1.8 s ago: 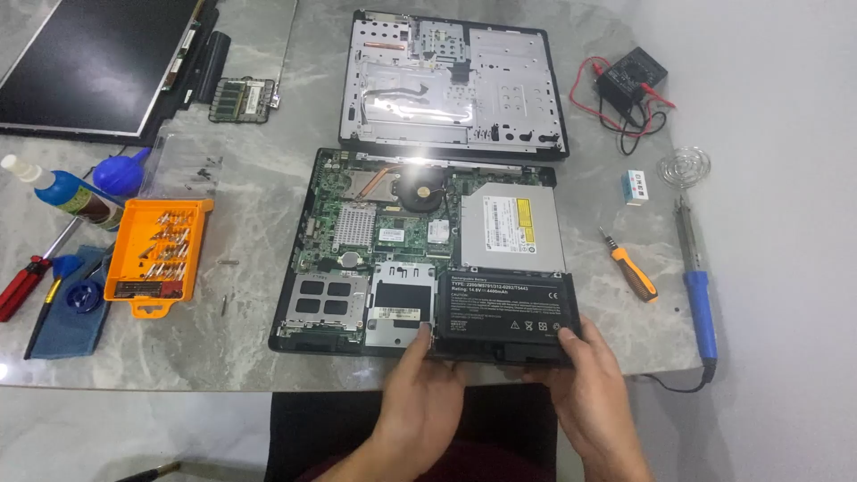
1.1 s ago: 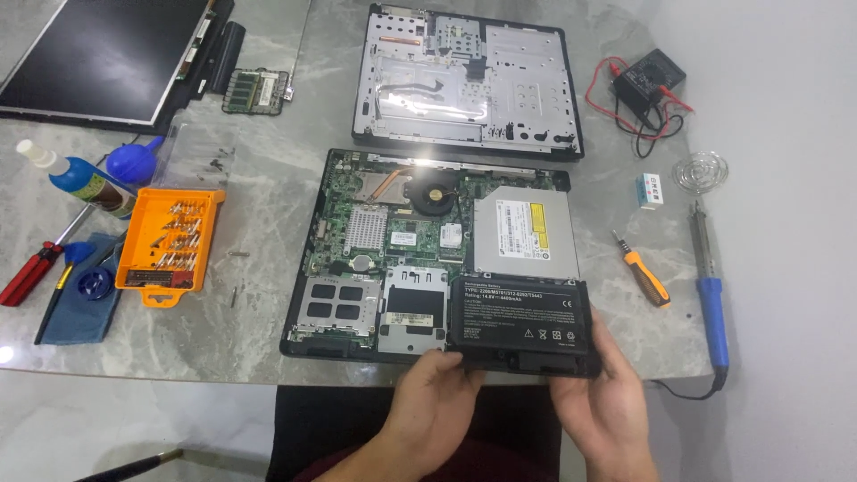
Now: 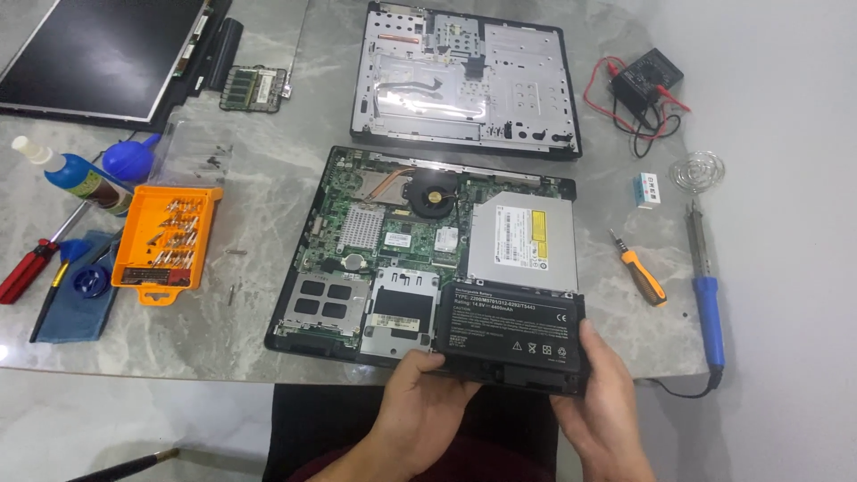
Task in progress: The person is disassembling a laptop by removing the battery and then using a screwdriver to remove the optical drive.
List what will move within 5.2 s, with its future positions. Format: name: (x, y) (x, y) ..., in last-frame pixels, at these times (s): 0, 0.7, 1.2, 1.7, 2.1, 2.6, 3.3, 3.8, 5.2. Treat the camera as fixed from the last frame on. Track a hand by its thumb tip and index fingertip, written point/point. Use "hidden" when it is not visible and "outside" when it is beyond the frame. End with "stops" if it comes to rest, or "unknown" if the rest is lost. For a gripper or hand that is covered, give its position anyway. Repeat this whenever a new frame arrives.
open laptop base with exposed motherboard: (437, 262) (434, 272) (463, 277) (479, 289) (504, 296) (530, 273) (439, 128) (398, 89) (485, 236)
black laptop battery: (514, 332) (508, 341) (540, 355) (540, 355) (555, 391) (494, 360) (331, 109) outside (383, 286)
left hand: (443, 354)/(477, 338) (435, 365)/(474, 348) (451, 377)/(481, 357) (504, 441)/(517, 396) (491, 405)/(516, 352) (398, 352)/(450, 323) (318, 228)/(307, 191) (285, 161)/(300, 126) (361, 308)/(376, 258)
right hand: (586, 322)/(553, 317) (572, 302)/(548, 281) (592, 313)/(580, 289) (624, 305)/(607, 269) (669, 286)/(656, 238) (608, 352)/(635, 278) (501, 199)/(521, 108) (414, 25)/outside (532, 258)/(678, 242)

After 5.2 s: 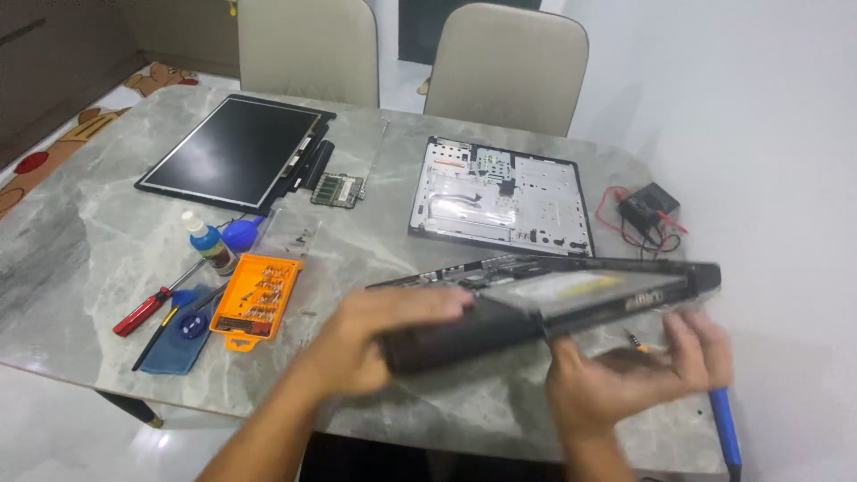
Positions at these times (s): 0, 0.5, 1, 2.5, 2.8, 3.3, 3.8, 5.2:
open laptop base with exposed motherboard: (529, 305) (501, 363) (486, 364) (478, 345) (478, 352) (474, 348) stops
black laptop battery: (462, 331) (527, 447) (537, 448) (549, 412) (547, 413) (533, 414) (525, 410) (527, 411)
left hand: (438, 351)/(457, 312) outside/(541, 449) (543, 481)/(557, 456) (543, 426)/(560, 391) (595, 481)/(560, 461) outside/(578, 459) (566, 471)/(577, 471) (561, 481)/(575, 467)
right hand: (561, 325)/(659, 318) (597, 413)/(552, 378) (630, 382)/(552, 366) (609, 365)/(551, 342) (620, 353)/(550, 344) (611, 347)/(545, 342) (601, 344)/(534, 341) (606, 344)/(538, 346)

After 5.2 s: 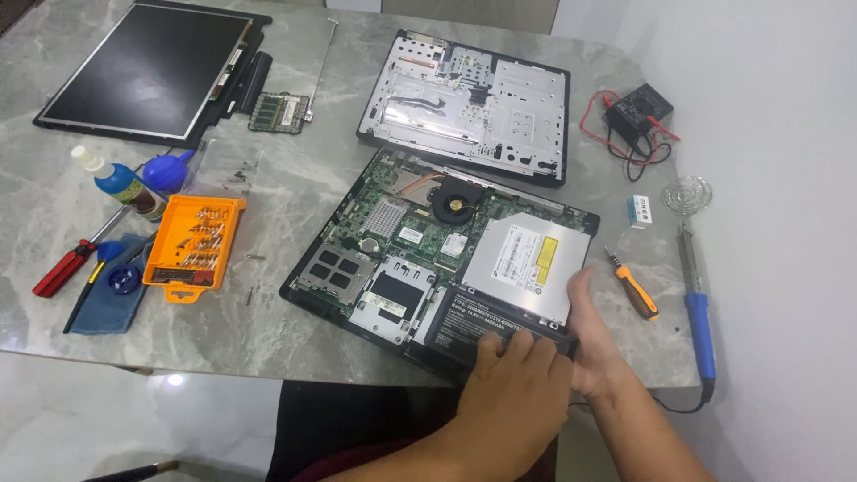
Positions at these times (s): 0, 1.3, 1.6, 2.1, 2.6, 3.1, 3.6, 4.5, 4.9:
open laptop base with exposed motherboard: (445, 270) (444, 266) (446, 262) (446, 263) (446, 265) (447, 266) (447, 261) (442, 256) (436, 255)
black laptop battery: (501, 337) (515, 336) (521, 327) (517, 324) (526, 326) (545, 330) (588, 335) (599, 317) (464, 298)
left hand: (535, 402)/(550, 388) (466, 384)/(476, 293) (478, 380)/(483, 287) (479, 377)/(482, 285) (481, 380)/(476, 288) (483, 380)/(486, 293) (482, 378)/(483, 312) (486, 374)/(488, 274) (420, 299)/(441, 269)
right hand: (585, 264)/(514, 270) (558, 285)/(542, 277) (565, 287)/(562, 271) (544, 288)/(567, 257) (543, 379)/(552, 290) (587, 379)/(573, 301) (604, 386)/(605, 307) (612, 360)/(637, 277) (510, 326)/(495, 251)

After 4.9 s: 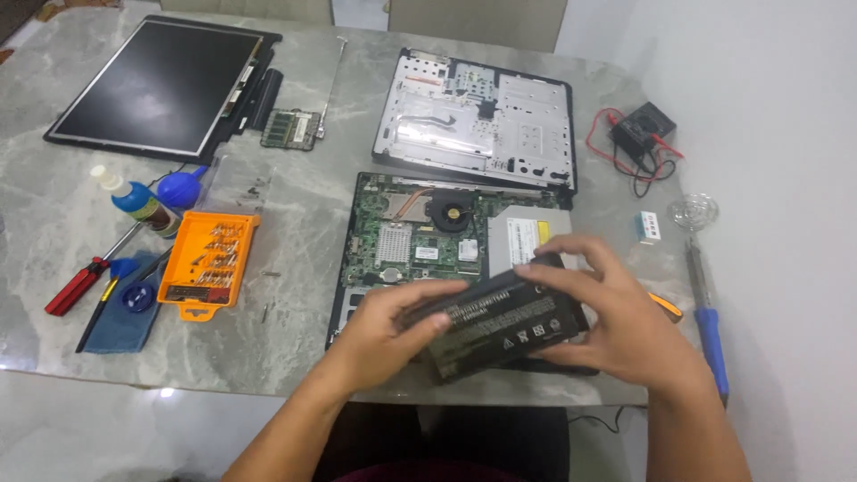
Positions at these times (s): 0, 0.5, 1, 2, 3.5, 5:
open laptop base with exposed motherboard: (458, 268) (458, 268) (458, 268) (397, 208) (448, 265) (452, 274)
black laptop battery: (498, 321) (368, 211) (334, 187) (279, 55) (299, 67) (299, 67)
left hand: (445, 319)/(464, 288) (336, 249)/(324, 212) (316, 217)/(310, 183) (326, 188)/(314, 163) (378, 231)/(382, 210) (349, 255)/(372, 221)
right hand: (533, 346)/(520, 272) (376, 313)/(388, 177) (329, 279)/(295, 142) (272, 98)/(261, 41) (407, 172)/(397, 115) (546, 335)/(556, 344)

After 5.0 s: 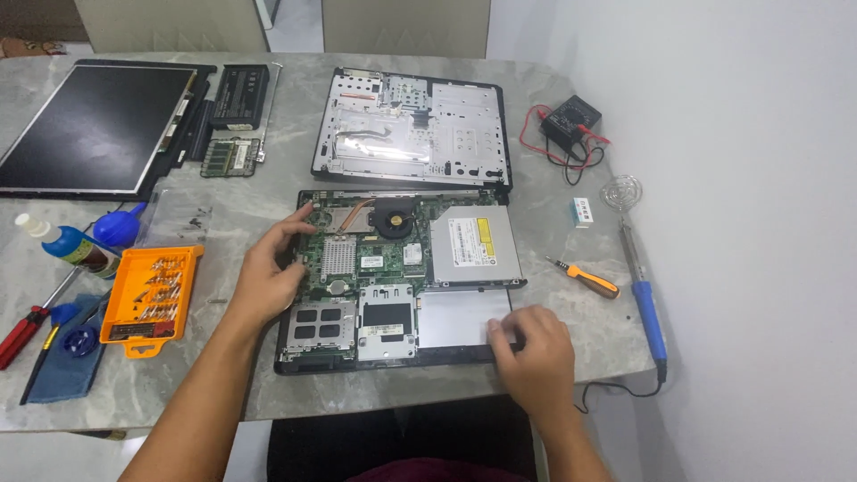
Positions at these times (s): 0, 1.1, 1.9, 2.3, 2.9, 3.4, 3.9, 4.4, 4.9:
orange and black screwdriver: (591, 280) (591, 280) (591, 280) (580, 274) (474, 352) (438, 388) (431, 368) (481, 302) (487, 223)
left hand: (298, 272)/(317, 237) (405, 382)/(409, 307) (401, 403)/(401, 320) (398, 390)/(400, 307) (314, 305)/(323, 289) (413, 336)/(426, 330) (410, 333)/(416, 327) (336, 232)/(343, 214) (327, 219)/(314, 186)
right hand: (496, 324)/(506, 332) (486, 331)/(502, 353) (569, 272)/(580, 262) (570, 276)/(570, 272) (474, 351)/(459, 346) (444, 369)/(408, 384) (434, 368)/(424, 370) (491, 303)/(467, 309) (481, 231)/(483, 211)

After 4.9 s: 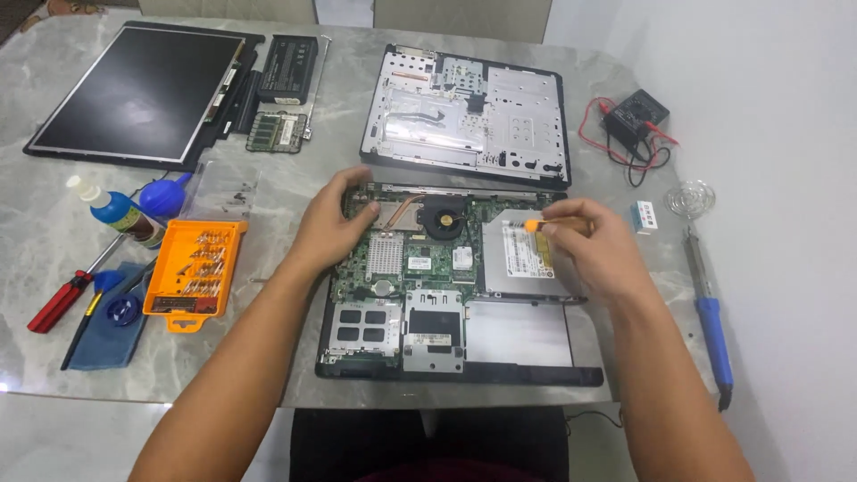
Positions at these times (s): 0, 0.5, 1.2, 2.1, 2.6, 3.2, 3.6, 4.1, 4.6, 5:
orange and black screwdriver: (552, 226) (498, 205) (497, 214) (496, 207) (491, 217) (490, 217) (491, 219) (490, 221) (489, 214) (489, 212)
left hand: (379, 207)/(367, 171) (388, 211)/(384, 185) stops
right hand: (545, 234)/(548, 212) (496, 216)/(493, 172) (500, 236)/(495, 189) (493, 230)/(487, 179) (490, 240)/(489, 204) (490, 234)/(485, 208) (492, 235)/(490, 214) (492, 237)/(489, 218) (487, 228)/(486, 207) (490, 225)/(487, 201)

